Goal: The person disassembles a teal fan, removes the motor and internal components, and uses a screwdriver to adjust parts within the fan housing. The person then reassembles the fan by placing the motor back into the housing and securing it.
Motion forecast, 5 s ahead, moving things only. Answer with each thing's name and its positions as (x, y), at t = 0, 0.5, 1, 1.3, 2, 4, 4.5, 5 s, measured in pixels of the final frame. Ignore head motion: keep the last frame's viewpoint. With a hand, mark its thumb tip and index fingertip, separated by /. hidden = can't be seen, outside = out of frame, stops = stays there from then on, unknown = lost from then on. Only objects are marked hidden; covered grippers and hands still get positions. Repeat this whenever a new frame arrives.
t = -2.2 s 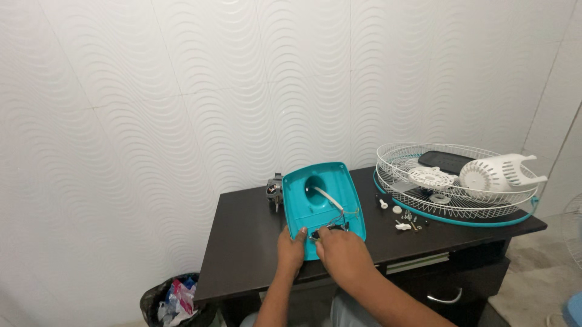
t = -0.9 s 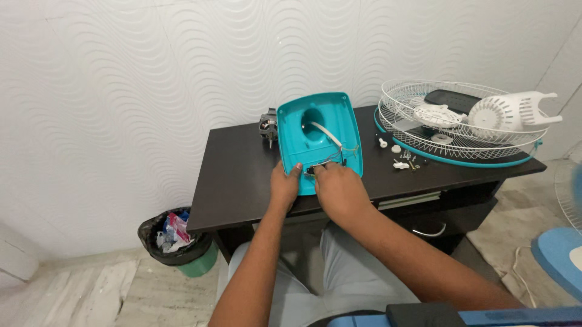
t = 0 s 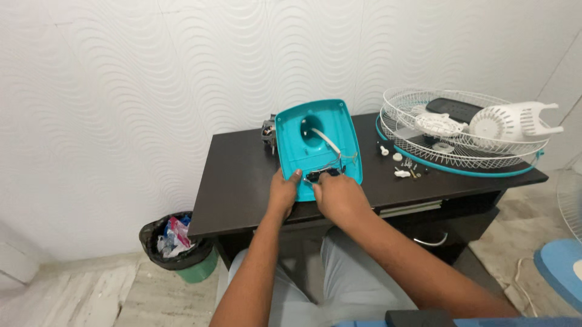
yellow-handled screwdriver: (315, 183) (338, 153) (325, 168) (322, 174) (325, 182) hidden hidden hidden
right hand: (313, 187)/(324, 186) (339, 148)/(331, 154) (324, 174)/(323, 164) (320, 179)/(312, 173) (321, 192)/(315, 179) unknown

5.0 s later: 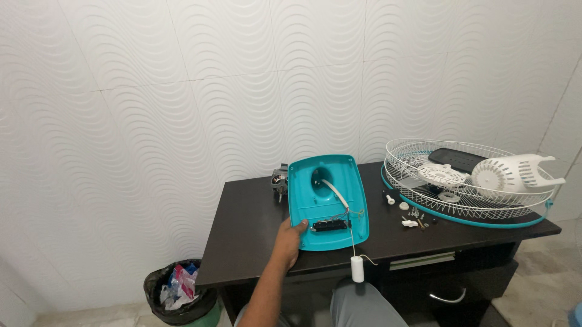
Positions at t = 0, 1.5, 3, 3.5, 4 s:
right hand: outside/(328, 326) (323, 241)/(326, 230) (323, 240)/(320, 231) stops

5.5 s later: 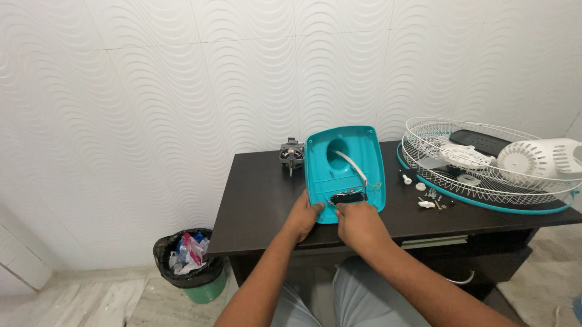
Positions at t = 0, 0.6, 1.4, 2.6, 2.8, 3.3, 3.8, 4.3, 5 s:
right hand: (337, 212)/(339, 213) (344, 207)/(343, 211) (343, 217)/(343, 206) (341, 220)/(342, 217) (342, 216)/(342, 216) (343, 227)/(345, 215) (340, 222)/(343, 221) (342, 218)/(343, 219) (343, 215)/(347, 217)

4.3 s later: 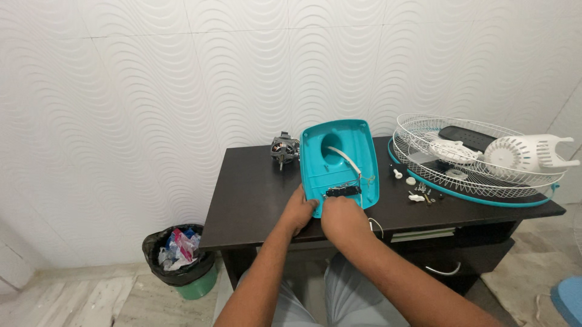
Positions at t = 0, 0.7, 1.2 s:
right hand: (332, 211)/(333, 213) (333, 209)/(337, 211) (344, 199)/(353, 201)

